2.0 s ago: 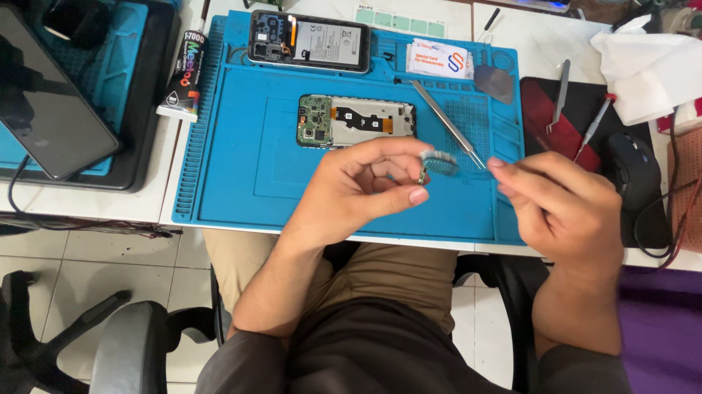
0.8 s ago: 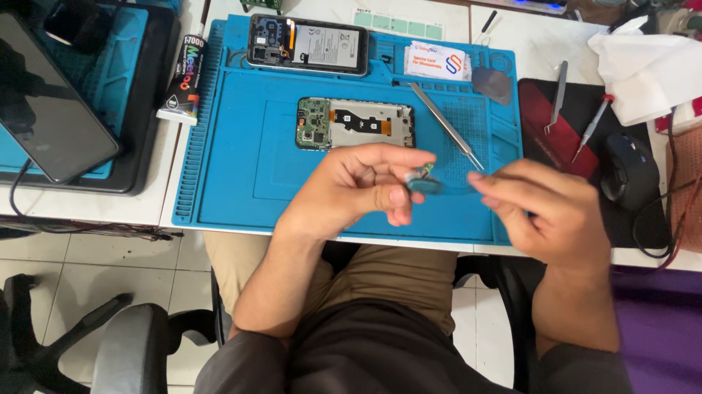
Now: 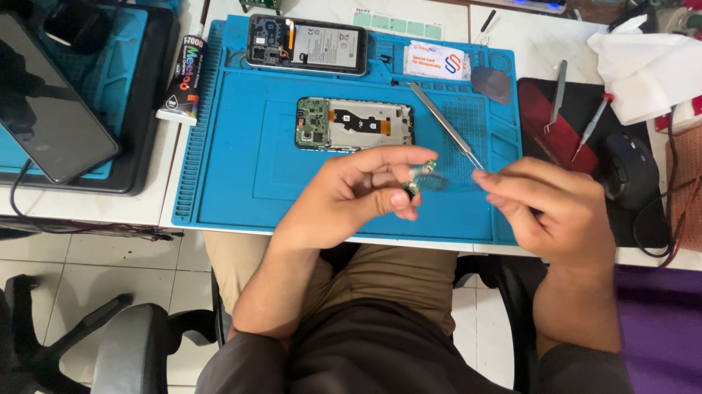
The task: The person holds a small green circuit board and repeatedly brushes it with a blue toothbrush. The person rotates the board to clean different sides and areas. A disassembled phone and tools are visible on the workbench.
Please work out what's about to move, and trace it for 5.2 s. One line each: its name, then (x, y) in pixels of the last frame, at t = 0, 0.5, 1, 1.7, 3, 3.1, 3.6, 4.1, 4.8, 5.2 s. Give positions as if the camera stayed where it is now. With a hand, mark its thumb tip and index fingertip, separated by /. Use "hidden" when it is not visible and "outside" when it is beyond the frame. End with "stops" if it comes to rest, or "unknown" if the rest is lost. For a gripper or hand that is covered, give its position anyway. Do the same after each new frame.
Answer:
small green circuit board: (418, 181) (422, 173) (417, 177) (428, 183) (426, 171) (427, 169) (426, 179) (417, 177) (411, 172) (409, 172)
blue toothbrush: (474, 184) (494, 186) (471, 169) (467, 167) (470, 171) (474, 166) (487, 163) (497, 166) (504, 145) (484, 170)
left hand: (406, 196)/(427, 152) (415, 202)/(426, 154) (422, 198)/(432, 156) (428, 201)/(434, 163) (426, 191)/(435, 153) (427, 192)/(436, 154) (421, 191)/(437, 159) (405, 184)/(428, 151) (395, 176)/(422, 152) (392, 173)/(420, 149)
right hand: (499, 178)/(487, 165) (508, 175)/(499, 164) (498, 171)/(476, 160) (509, 157)/(484, 152) (510, 154)/(491, 154) (506, 154)/(488, 153) (516, 153)/(500, 156) (525, 157)/(510, 152) (514, 157)/(508, 157) (509, 166)/(498, 162)

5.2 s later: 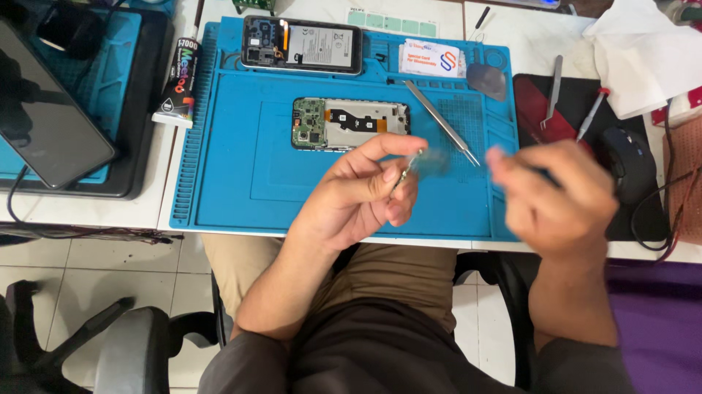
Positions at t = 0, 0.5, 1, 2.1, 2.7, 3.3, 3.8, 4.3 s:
small green circuit board: (406, 170) (406, 171) (406, 176) (413, 179) (416, 178) (431, 196) (432, 202) (432, 205)
blue toothbrush: (480, 166) (479, 162) (466, 165) (457, 172) (465, 170) (462, 176) (466, 183) (466, 185)
left hand: (388, 171)/(416, 146) (389, 169)/(418, 145) (397, 168)/(429, 144) (410, 201)/(421, 147) (413, 201)/(421, 144) (422, 214)/(433, 161) (421, 220)/(434, 167) (421, 226)/(437, 171)
right hand: (505, 162)/(495, 159) (509, 158)/(497, 154) (503, 158)/(486, 150) (486, 169)/(471, 156) (489, 167)/(476, 153) (499, 168)/(484, 157) stops

